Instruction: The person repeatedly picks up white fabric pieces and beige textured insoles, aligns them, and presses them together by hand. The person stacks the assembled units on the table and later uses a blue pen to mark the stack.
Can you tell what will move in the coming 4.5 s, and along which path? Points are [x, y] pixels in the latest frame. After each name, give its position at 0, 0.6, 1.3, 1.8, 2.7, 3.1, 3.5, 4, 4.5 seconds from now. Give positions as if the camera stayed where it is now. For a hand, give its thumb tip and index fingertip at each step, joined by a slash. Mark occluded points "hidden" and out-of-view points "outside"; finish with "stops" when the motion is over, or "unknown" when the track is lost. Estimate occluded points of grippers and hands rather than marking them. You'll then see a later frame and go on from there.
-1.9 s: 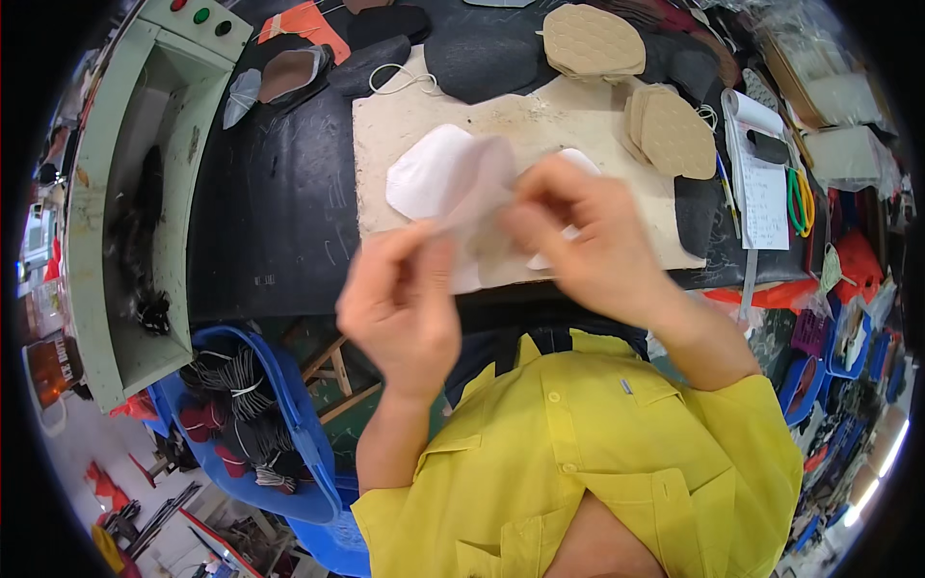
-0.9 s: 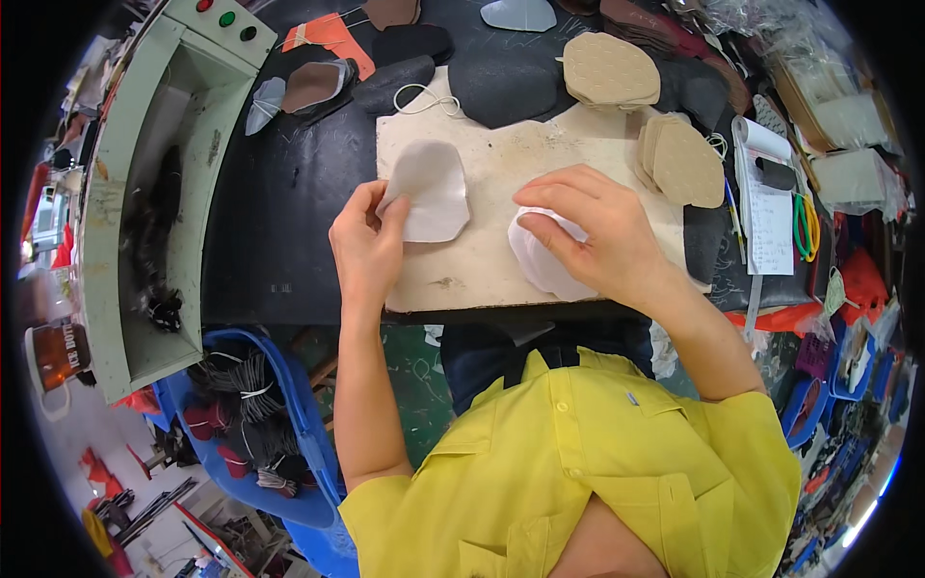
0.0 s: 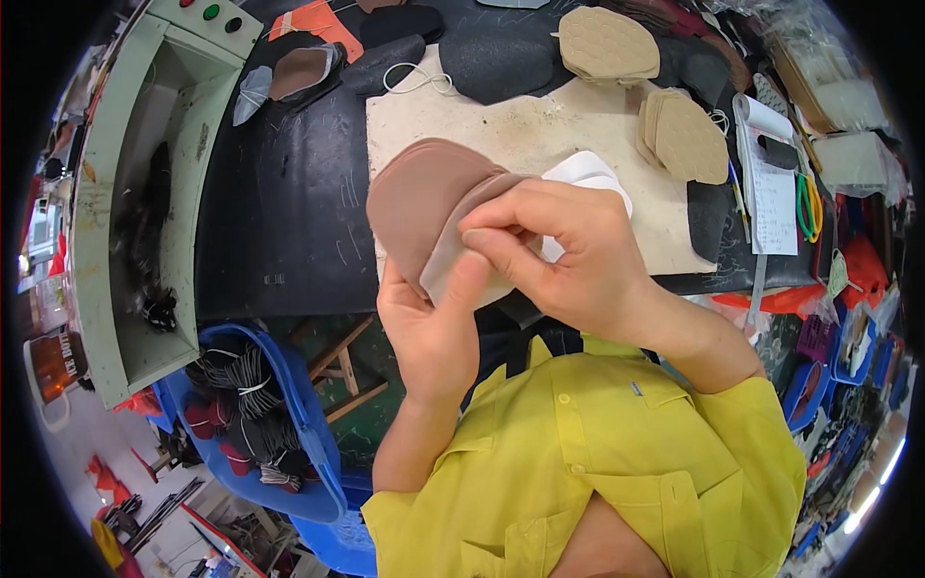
thin bunch of white fabric pieces with brown backs: [438, 217] [477, 272] [433, 259] [499, 275] [548, 260] [530, 214] [534, 228] [535, 237] [511, 221]
translucent backing film: [462, 257] [476, 256] [491, 255] [554, 307] [550, 296] hidden hidden hidden [532, 279]
left hand: [452, 256]/[441, 212] [467, 273]/[461, 227] [452, 252]/[437, 224] [487, 269]/[484, 238] [509, 271]/[515, 235] [517, 265]/[521, 226] [512, 283]/[517, 242] [505, 298]/[504, 259] [472, 250]/[464, 231]
right hand: [485, 232]/[484, 224] [490, 241]/[487, 250] [490, 246]/[523, 246] [570, 295]/[562, 206] [576, 225]/[568, 193] [556, 259]/[556, 247] [549, 259]/[545, 257] [547, 268]/[541, 272] [556, 221]/[569, 231]

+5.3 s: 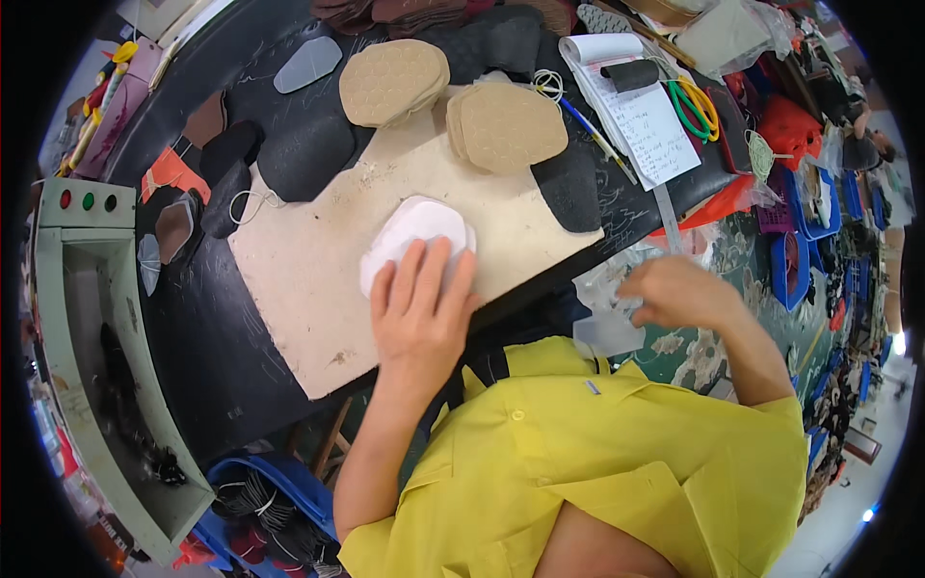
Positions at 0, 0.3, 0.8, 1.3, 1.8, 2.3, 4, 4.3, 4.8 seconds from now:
stack of white fabric pieces: [418, 246] [300, 211] [308, 224] stops
thin bunch of white fabric pieces with brown backs: hidden hidden [298, 213] [424, 279] [419, 286] stops
beige honeycomb insole pad: [513, 126] [513, 126] [496, 127] [503, 129] [498, 125] [490, 129] [412, 294] [421, 293] [399, 307]
left hand: [462, 293]/[461, 255] [322, 258]/[309, 224] [272, 242]/[271, 231] [458, 339]/[434, 310] [456, 345]/[430, 312] [451, 347]/[432, 319] [462, 350]/[407, 313] [487, 345]/[410, 288] [431, 358]/[371, 300]
right hand: [637, 311]/[632, 298] [520, 131]/[528, 91] [521, 127]/[533, 96] [522, 124]/[535, 90] [521, 129]/[526, 90] [519, 127]/[541, 97] [431, 281]/[436, 271] [445, 277]/[457, 268] [429, 285]/[440, 278]

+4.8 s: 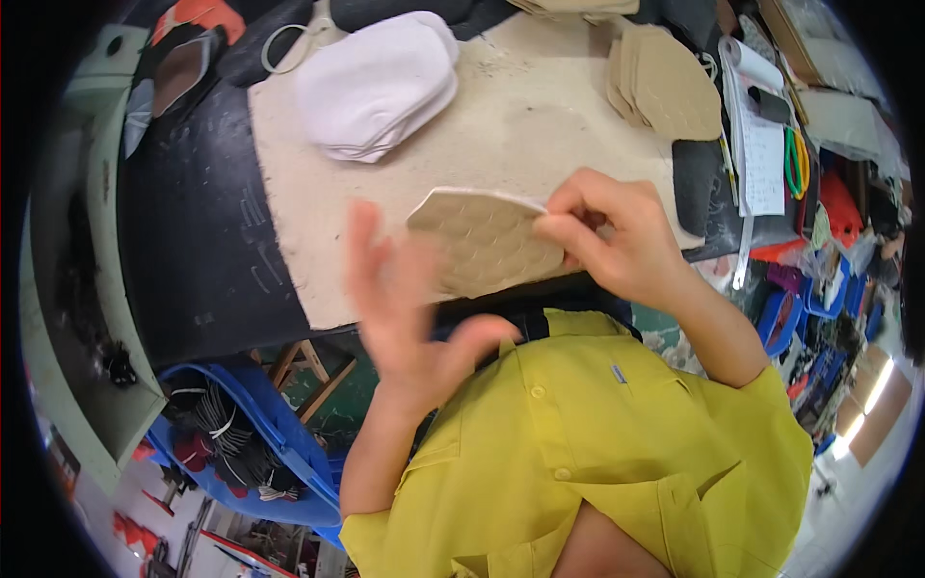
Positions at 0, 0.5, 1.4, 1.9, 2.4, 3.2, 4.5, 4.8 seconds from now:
beige honeycomb insole pad: [481, 241] [233, 265] [233, 265] [233, 265] [233, 265] [233, 265] hidden hidden
beige honeycomb insole pad: [675, 85] [668, 88] [655, 171] [521, 210] [519, 216] [498, 225] [237, 262] [246, 254]
left hand: [514, 324]/[465, 228] [310, 181]/[289, 154] [490, 301]/[477, 283] [464, 302]/[455, 290] [495, 301]/[474, 270] [563, 306]/[515, 217] [232, 290]/[192, 282] [376, 275]/[362, 263]
right hand: [535, 228]/[549, 223] [692, 100]/[708, 75] [686, 170]/[677, 147] [531, 209]/[536, 202] [531, 211]/[539, 207] [547, 207]/[564, 211] [664, 113]/[685, 84] [680, 94]/[701, 68]

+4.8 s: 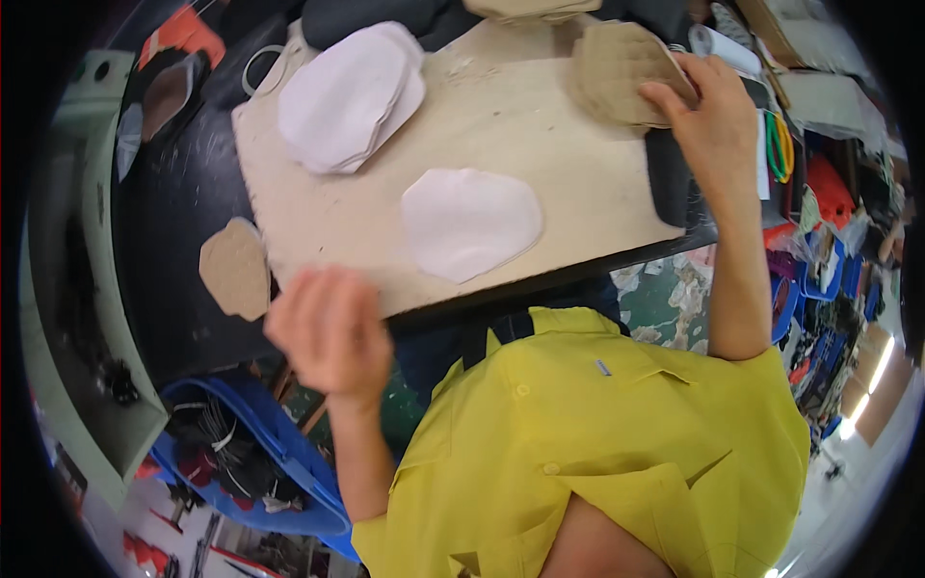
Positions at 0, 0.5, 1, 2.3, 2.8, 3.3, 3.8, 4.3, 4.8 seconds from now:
beige honeycomb insole pad: [630, 75] [503, 205] [482, 217] [460, 241] [244, 280] [236, 265] stops
beige honeycomb insole pad: hidden [631, 71] [631, 71] [631, 71] [631, 71] [634, 75] [485, 210] [481, 215] [474, 218]
left hand: [358, 285]/[343, 273] [446, 304]/[435, 295] [471, 304]/[445, 275] [472, 276]/[428, 209] [249, 300]/[201, 283] [482, 304]/[457, 277] [436, 297]/[422, 287] [425, 304]/[441, 266] [533, 295]/[460, 211]
right hand: [650, 84]/[669, 56] [529, 201]/[528, 187] [498, 208]/[501, 202] [528, 235]/[547, 221] [592, 160]/[608, 108] [673, 81]/[674, 66] [509, 206]/[512, 200] [501, 205]/[505, 203] [510, 211]/[521, 199]

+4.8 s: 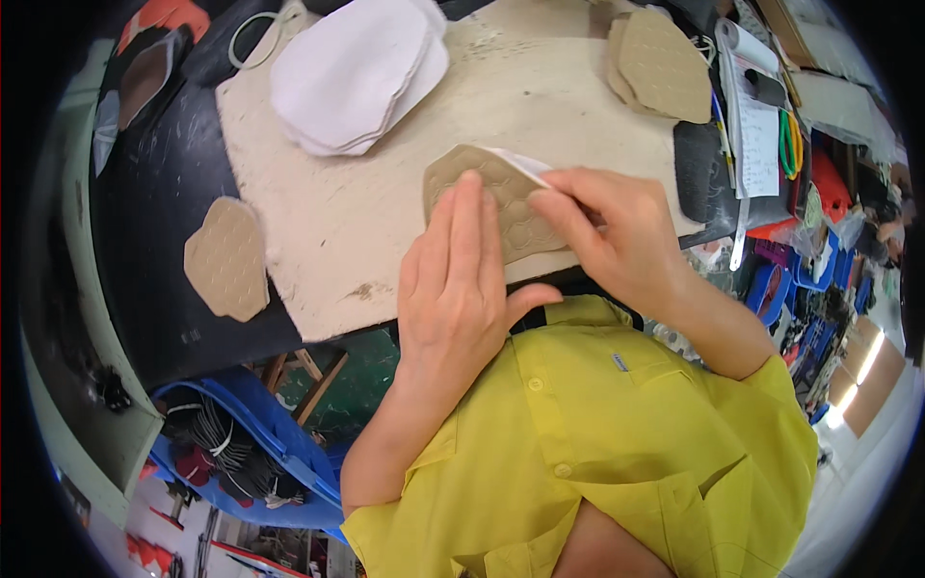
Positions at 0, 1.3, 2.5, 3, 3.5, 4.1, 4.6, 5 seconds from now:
thin bunch of white fabric pieces: hidden [417, 120] [496, 209] stops
beige honeycomb insole pad: [494, 207] [212, 246] [214, 263] stops
beige honeycomb insole pad: [665, 65] [665, 65] [652, 64] [646, 61] [732, 86] [518, 200] [511, 200] [493, 210]
left hand: [554, 290]/[479, 199] [254, 278]/[222, 251] [434, 296]/[423, 281] [474, 273]/[476, 255] [403, 281]/[395, 260] [447, 299]/[447, 289] [502, 307]/[472, 266] [553, 295]/[477, 193]
right hand: [536, 201]/[546, 188] [506, 175]/[479, 149] [676, 76]/[697, 50] [677, 78]/[700, 36] [742, 100]/[726, 84] [525, 185]/[533, 182] [521, 189]/[534, 175] [530, 206]/[538, 188]

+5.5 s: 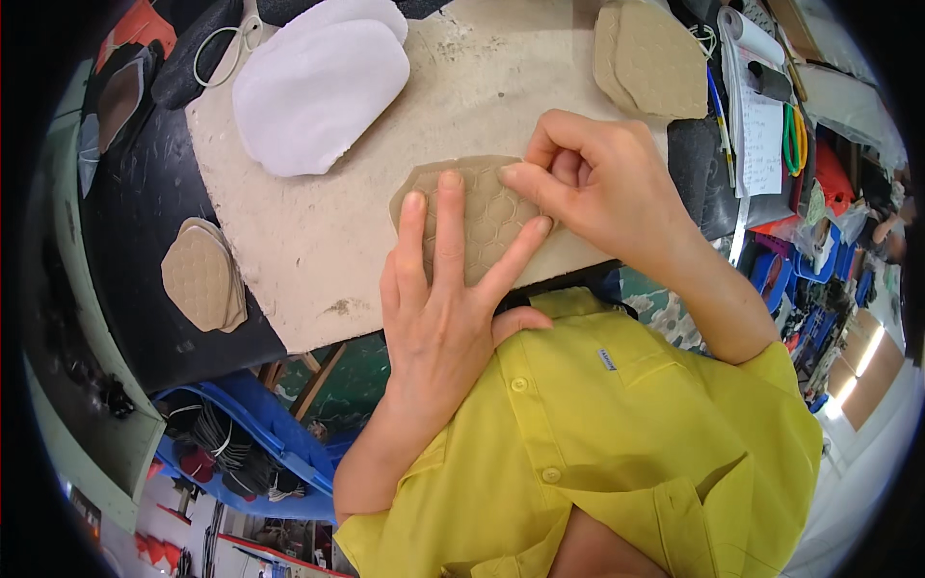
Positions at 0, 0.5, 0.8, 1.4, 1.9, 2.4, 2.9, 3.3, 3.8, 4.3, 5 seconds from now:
beige honeycomb insole pad: [474, 220] [467, 266] [223, 302] [201, 282] [201, 282] [201, 282] [201, 282] [201, 282] [201, 282] hidden hidden
beige honeycomb insole pad: [658, 59] [658, 59] [658, 59] [726, 87] [482, 209] [473, 214] [480, 211] [473, 218] [477, 268] [207, 279] [205, 288]
left hand: [542, 315]/[523, 222] [440, 261]/[389, 219] [228, 340]/[185, 324] [377, 312]/[375, 310] [435, 300]/[426, 296] [479, 308]/[446, 273] [550, 295]/[461, 200] [542, 301]/[516, 213] [448, 265]/[394, 237] [201, 314]/[170, 315] [445, 281]/[448, 273]
right hand: [523, 176]/[550, 171] [537, 263]/[557, 249] [607, 186]/[625, 108] [743, 102]/[729, 78] [502, 187]/[504, 179] [502, 195]/[501, 173] [527, 184]/[539, 174] [523, 179]/[546, 172] [537, 248]/[551, 235] [674, 71]/[697, 45] [664, 73]/[686, 41]

